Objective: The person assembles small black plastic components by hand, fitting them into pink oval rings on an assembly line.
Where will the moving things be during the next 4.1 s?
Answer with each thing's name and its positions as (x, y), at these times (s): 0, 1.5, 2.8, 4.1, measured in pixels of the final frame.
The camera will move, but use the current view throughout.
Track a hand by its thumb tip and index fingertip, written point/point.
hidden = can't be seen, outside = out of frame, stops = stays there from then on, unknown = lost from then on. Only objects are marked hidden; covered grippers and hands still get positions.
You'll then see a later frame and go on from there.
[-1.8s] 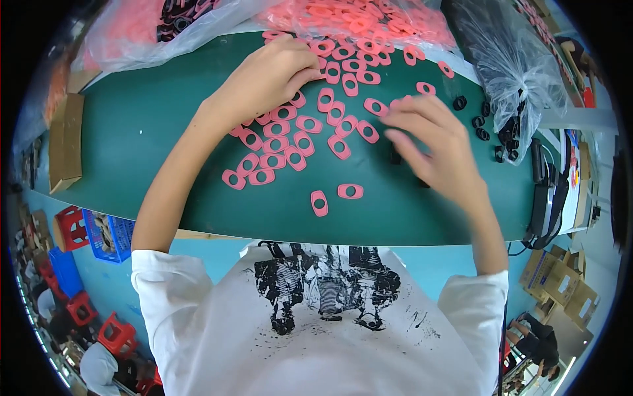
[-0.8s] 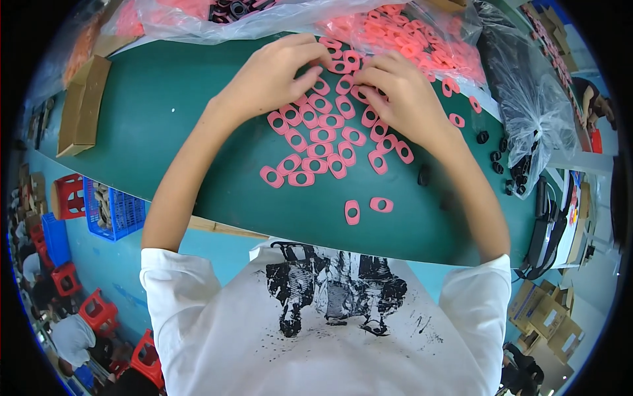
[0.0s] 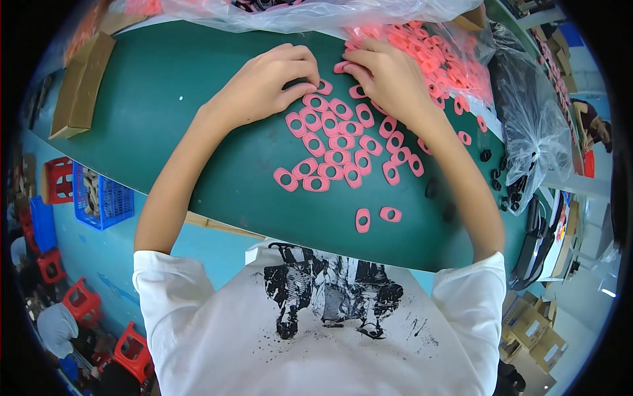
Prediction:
black oval plastic insert: (449, 212) (446, 211) (384, 207) (395, 218)
black oval plastic insert: (431, 188) (431, 188) (431, 188) (346, 216)
pink oval ring: (363, 220) (363, 220) (363, 220) (349, 211)
left hand: (308, 87)/(309, 79) (345, 241)/(357, 209) (385, 170)/(411, 167) (329, 228)/(335, 216)
right hand: (349, 67)/(348, 57) (450, 217)/(460, 183) (387, 218)/(387, 201) (486, 170)/(491, 160)

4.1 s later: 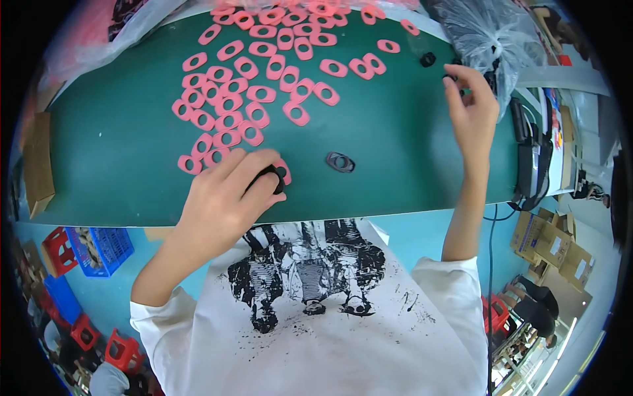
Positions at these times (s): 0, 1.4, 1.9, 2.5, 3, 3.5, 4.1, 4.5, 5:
black oval plastic insert: (272, 179) (289, 183) (290, 184) (297, 182) (292, 176) (287, 174) (295, 170) (288, 170) (287, 168)
black oval plastic insert: (450, 79) (398, 72) (373, 62) (383, 60) stops
black oval plastic insert: hidden hidden hidden hidden hidden (460, 90) (460, 91) (416, 101) (391, 102)
left hand: (270, 198)/(265, 183) (270, 195)/(276, 185) (272, 196)/(274, 190) (274, 197)/(285, 186) (273, 186)/(288, 167) (283, 185)/(300, 172) stops
right hand: (446, 80)/(447, 66) (395, 85)/(398, 61) (379, 78)/(378, 68) (380, 80)/(377, 70) (360, 84)/(363, 77) (378, 77)/(378, 71) (457, 99)/(467, 83) (417, 117)/(423, 106) (398, 117)/(396, 88)

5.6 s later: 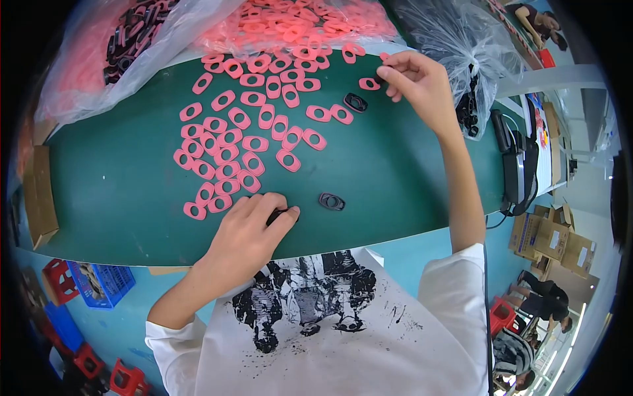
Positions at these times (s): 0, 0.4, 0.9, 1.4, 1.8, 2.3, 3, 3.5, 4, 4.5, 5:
black oval plastic insert: (370, 105) (368, 82) stops
black oval plastic insert: hidden hidden hidden (412, 108) (349, 104) (349, 110) (349, 119) (350, 121) (350, 111) stops
black oval plastic insert: hidden hidden hidden hidden hidden (456, 130) (425, 134) (382, 150) (320, 133) (340, 145) (336, 144)
pink oval ring: (315, 140) (315, 140) (315, 140) (315, 140) (315, 140) hidden hidden hidden hidden (329, 146) (333, 149)
left hand: (273, 229)/(292, 210) (274, 230)/(293, 211) (303, 212)/(317, 192) (347, 62)/(349, 55) (308, 91)/(313, 81) (334, 125)/(337, 109) (336, 124)/(342, 114) (333, 124)/(344, 116) (342, 115)/(348, 104) (328, 67)/(334, 67) (320, 106)/(324, 96)
right hand: (384, 79)/(379, 65) (371, 76)/(373, 74) (370, 76)/(374, 72) (410, 114)/(409, 101) (364, 111)/(354, 99) (456, 121)/(458, 114) (427, 141)/(429, 130) (381, 158)/(389, 146) (322, 145)/(321, 136) (345, 158)/(343, 150) (342, 155)/(341, 146)

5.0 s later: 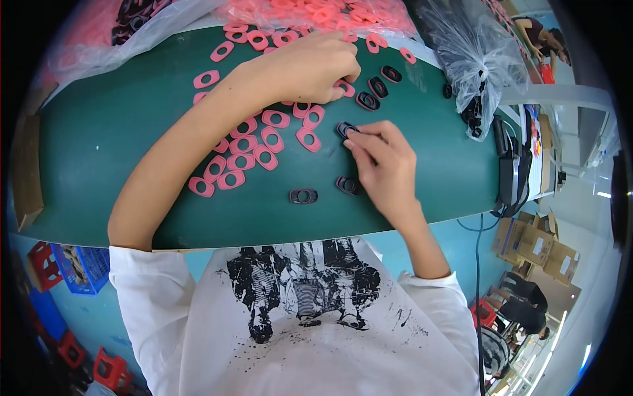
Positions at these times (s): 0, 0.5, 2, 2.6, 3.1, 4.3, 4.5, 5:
black oval plastic insert: (347, 131) (355, 139) hidden (354, 140) hidden (346, 151) hidden hidden
black oval plastic insert: hidden hidden (417, 122) (370, 135) (319, 135) (309, 147) (307, 149) (324, 153)
left hand: (334, 90)/(339, 80) (329, 112)/(324, 101) (357, 143)/(362, 129) (327, 68)/(327, 51) (286, 123)/(291, 114) (306, 144)/(319, 131) (284, 100)/(294, 88) (318, 220)/(328, 199)
right hand: (352, 142)/(353, 132) (356, 147)/(358, 131) (415, 136)/(415, 112) (378, 145)/(368, 116) (322, 151)/(323, 142) (359, 163)/(339, 150) (341, 168)/(309, 153) (339, 159)/(321, 147)

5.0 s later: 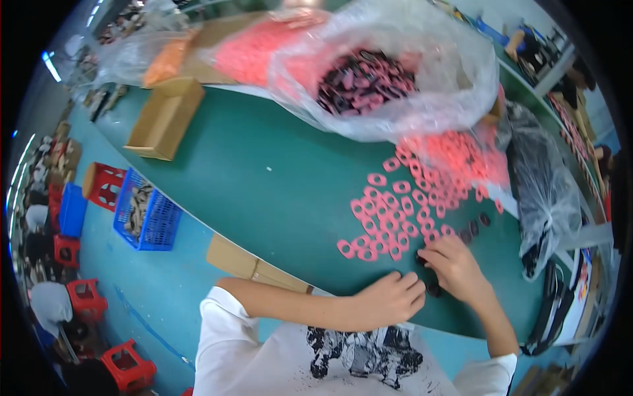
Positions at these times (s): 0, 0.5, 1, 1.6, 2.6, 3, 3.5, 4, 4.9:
left hand: (397, 305)/(412, 292) (391, 293)/(411, 277) (390, 291)/(399, 285) (393, 302)/(405, 289) (424, 304)/(431, 295) (408, 287)/(426, 278) (453, 246)/(463, 240) (467, 232)/(478, 227) (367, 63)/(375, 50)
right hand: (430, 267)/(423, 255) (426, 260)/(422, 247) (428, 261)/(422, 249) (492, 274)/(497, 265) (455, 267)/(461, 263) (492, 249)/(500, 247) (479, 222)/(486, 218) (482, 221)/(488, 214) (408, 54)/(413, 50)

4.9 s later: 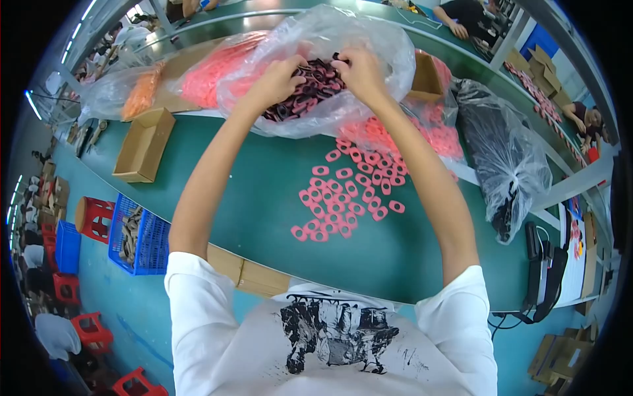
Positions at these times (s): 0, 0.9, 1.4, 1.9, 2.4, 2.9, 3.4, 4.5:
handful of black plastic inserts: hidden hidden hidden hidden hidden (509, 193) (495, 204) (461, 217)
clear bag of black inserts: (502, 153) (502, 153) (508, 145) (488, 134) (492, 137) (496, 139) (498, 153) (499, 167)
left hand: (300, 75)/(305, 62) (367, 86)/(380, 75) (508, 234)/(514, 211) (506, 213)/(505, 191) (511, 222)/(511, 200) (506, 223)/(506, 204) (491, 236)/(491, 230) (445, 239)/(454, 213)
right hand: (331, 59)/(337, 54) (397, 126)/(399, 112) (507, 174)/(509, 170) (494, 129)/(504, 128) (482, 122)/(491, 120) (495, 167)/(489, 156) (499, 192)/(502, 190) (454, 228)/(468, 211)

